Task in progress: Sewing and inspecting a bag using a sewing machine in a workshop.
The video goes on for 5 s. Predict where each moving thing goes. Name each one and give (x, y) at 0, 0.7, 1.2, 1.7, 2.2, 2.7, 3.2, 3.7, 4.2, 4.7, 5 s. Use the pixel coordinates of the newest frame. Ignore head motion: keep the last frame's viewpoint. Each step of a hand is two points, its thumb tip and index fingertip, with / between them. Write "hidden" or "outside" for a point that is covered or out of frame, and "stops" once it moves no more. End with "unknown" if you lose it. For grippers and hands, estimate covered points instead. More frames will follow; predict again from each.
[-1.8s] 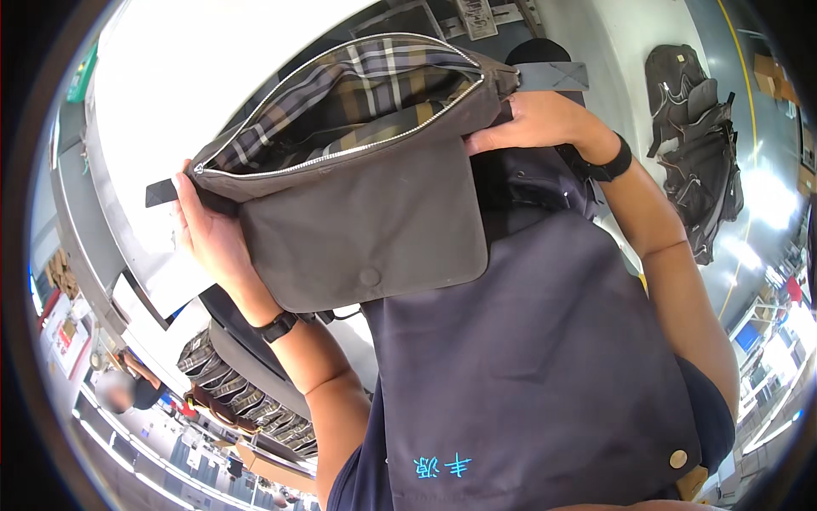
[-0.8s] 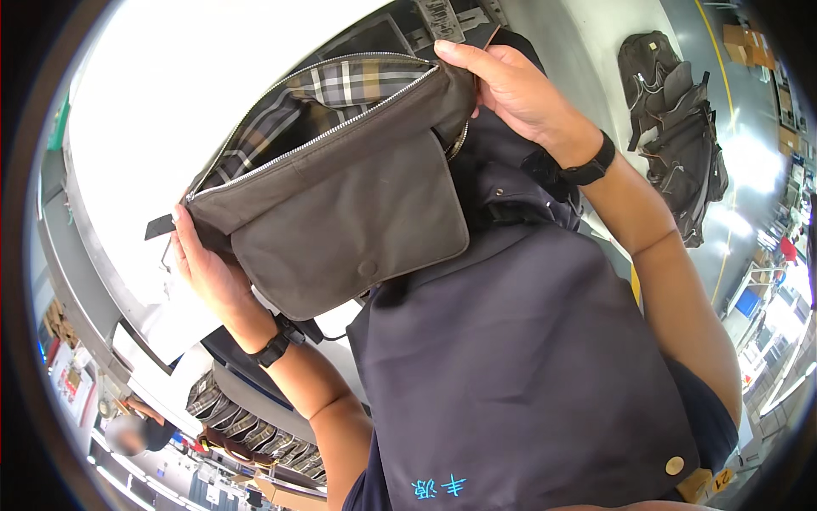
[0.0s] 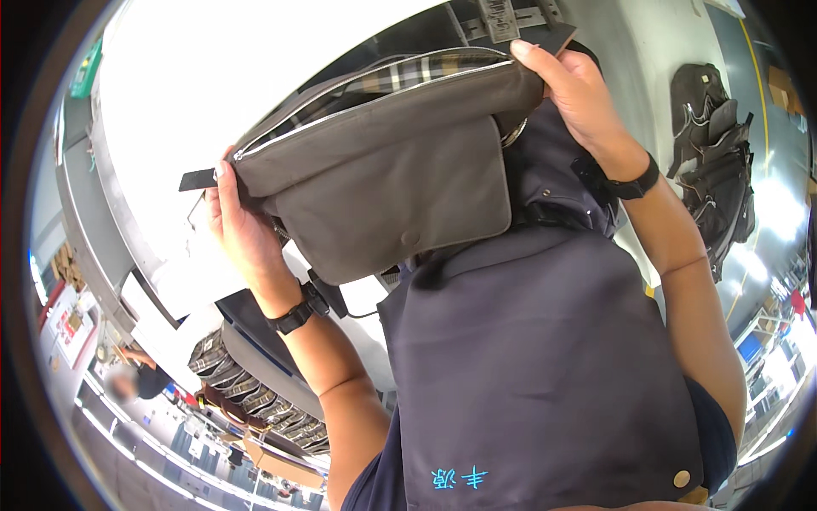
dark olive backpack with plaid lining: (383, 147) (373, 129) (362, 188) (274, 270) (340, 227) (334, 220) (313, 231) (382, 163) (338, 128) (335, 165) (363, 166)
left hand: (219, 168)/(231, 151) (220, 162)/(244, 141) (295, 179)/(278, 164) (323, 231)/(267, 218) (313, 257)/(245, 237) (328, 235)/(273, 221) (359, 200)/(310, 173) (202, 207)/(195, 191) (208, 175)/(208, 156) (179, 208)/(186, 185) (187, 198)/(193, 176)
right hand: (518, 47)/(506, 67) (547, 58)/(536, 64) (336, 143)/(325, 128) (338, 218)/(346, 201) (400, 186)/(395, 166) (387, 191)/(376, 177) (433, 177)/(448, 163) (581, 74)/(574, 60) (492, 48)/outside (543, 118)/(531, 75) (587, 98)/(581, 71)

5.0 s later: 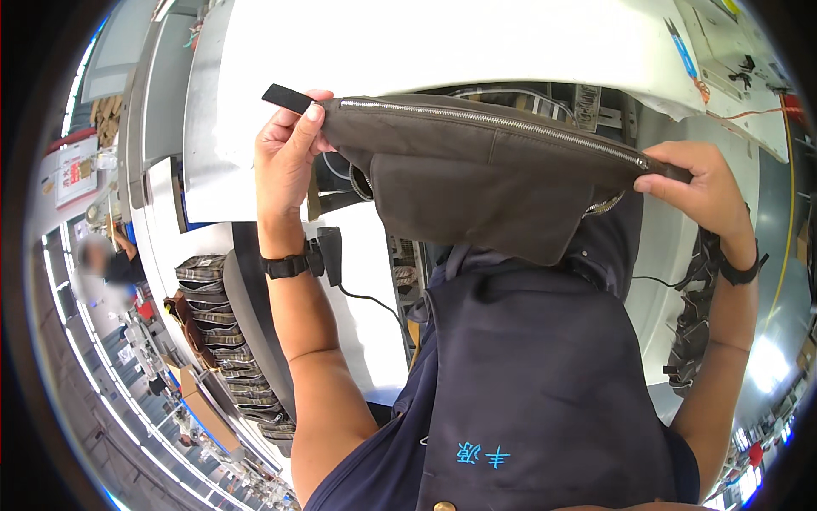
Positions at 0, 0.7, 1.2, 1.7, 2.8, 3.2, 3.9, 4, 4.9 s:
dark olive backpack with plaid lining: (483, 164) (488, 167) (482, 180) (495, 164) (514, 173) (525, 174) (561, 167) (553, 155) (546, 174)
left hand: (313, 109)/(324, 97) (330, 122)/(338, 101) (393, 148)/(353, 119) (345, 118)/(371, 131) (326, 131)/(355, 137) (336, 127)/(348, 155) (541, 176)/(559, 163) (568, 181)/(591, 174) (536, 227)/(550, 229)
right hand: (641, 185)/(643, 167) (634, 224)/(640, 191) (611, 275)/(619, 237) (626, 226)/(629, 198) (628, 229)/(633, 237) (627, 234)/(623, 247) (633, 205)/(619, 231) (631, 201)/(617, 232) (595, 271)/(608, 287)

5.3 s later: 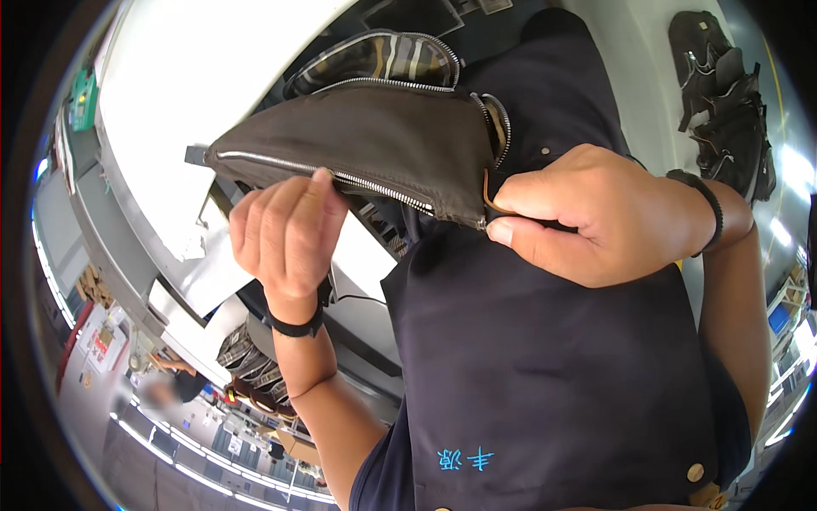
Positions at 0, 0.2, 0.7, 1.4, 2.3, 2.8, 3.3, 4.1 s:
dark olive backpack with plaid lining: (364, 134) (360, 152) (354, 132) (371, 99) (340, 137) (327, 112) (335, 114) (336, 112)
left hand: (314, 173)/(320, 173) (279, 183)/(284, 181) (227, 159)/(225, 147) (368, 101)/(358, 65) (357, 158)/(374, 182) (385, 104)/(399, 118) (423, 146)/(422, 137) (420, 128)/(422, 113)
right hand: (507, 235)/(545, 232) (490, 266)/(516, 257) (509, 151)/(532, 190) (512, 33)/(523, 73) (465, 201)/(502, 199) (469, 146)/(499, 164) (472, 149)/(492, 167) (473, 100)/(485, 139)

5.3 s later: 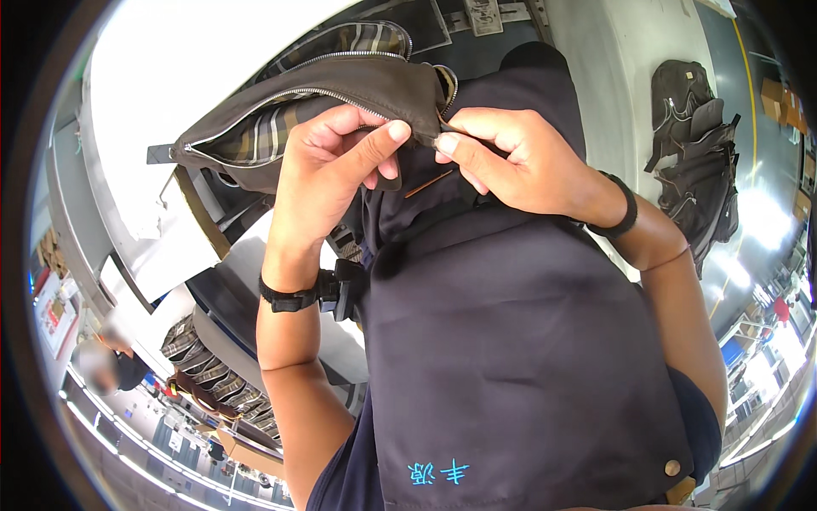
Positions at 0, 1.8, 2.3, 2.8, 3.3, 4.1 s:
dark olive backpack with plaid lining: (319, 100) (342, 130) (228, 75) outside (171, 39) (228, 23)
left hand: (399, 127)/(399, 128) (250, 215)/(224, 172) unknown
right hand: (446, 145)/(447, 161) (456, 87)/(452, 80) (291, 67)/outside outside unknown

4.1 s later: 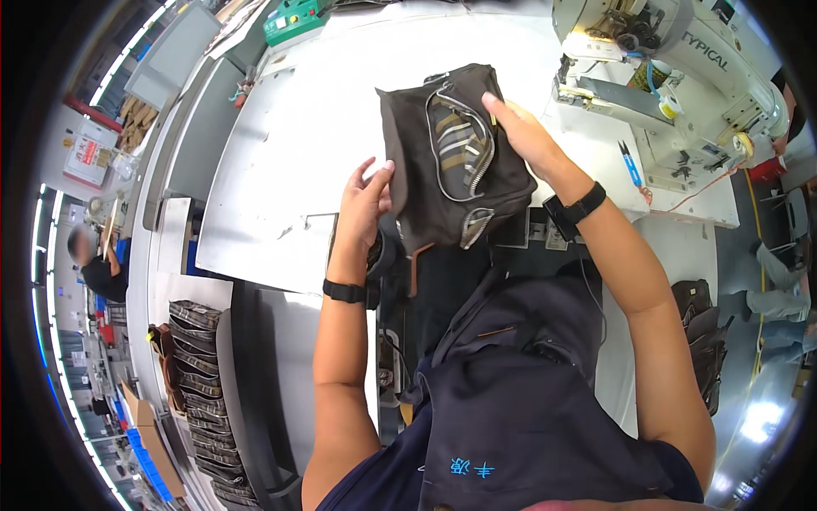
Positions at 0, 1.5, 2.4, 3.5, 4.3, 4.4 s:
dark olive backpack with plaid lining: (449, 160) (439, 148) (455, 149) (294, 71) outside outside
left hand: (376, 160)/(391, 166) (390, 152)/(408, 159) (427, 160)/(428, 160) (277, 70)/(270, 47) outside outside
right hand: (487, 99)/(473, 108) (400, 217)/(388, 191) (437, 177)/(448, 191) (539, 185)/(536, 172) stops

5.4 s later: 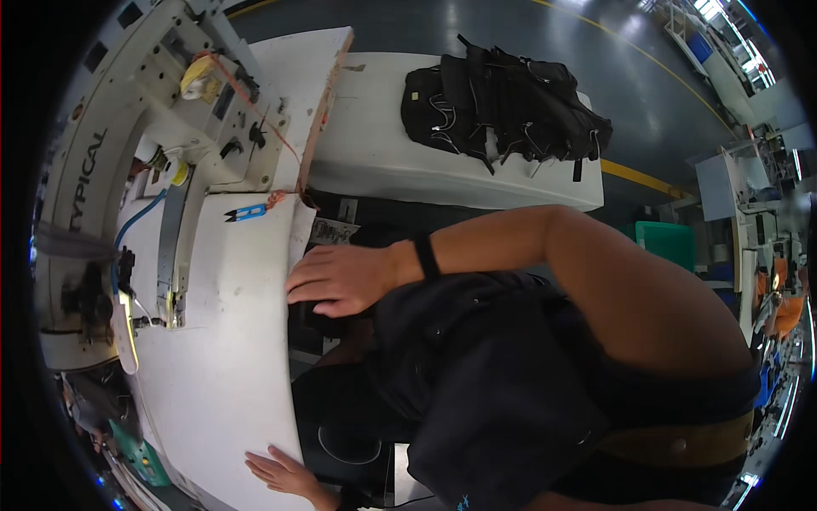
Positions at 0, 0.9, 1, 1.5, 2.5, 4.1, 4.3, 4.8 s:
dark olive backpack with plaid lining: (572, 118) (557, 112) (561, 111) (593, 47) (277, 439) (302, 433) (300, 444) (311, 441)
left hand: (271, 448)/(246, 453) (266, 458)/(246, 458) (264, 458)/(245, 458) (268, 448)/(247, 456) (304, 412)/(304, 399) (331, 461)/(328, 447) (308, 458)/(311, 437) (304, 462)/(308, 437)
right hand: (323, 309)/(300, 301) (546, 79)/(549, 67) (553, 69)/(556, 67) outside/(611, 8) (376, 298)/(355, 311) (337, 320)/(351, 328) (341, 318)/(358, 323) (371, 427)/(339, 422)

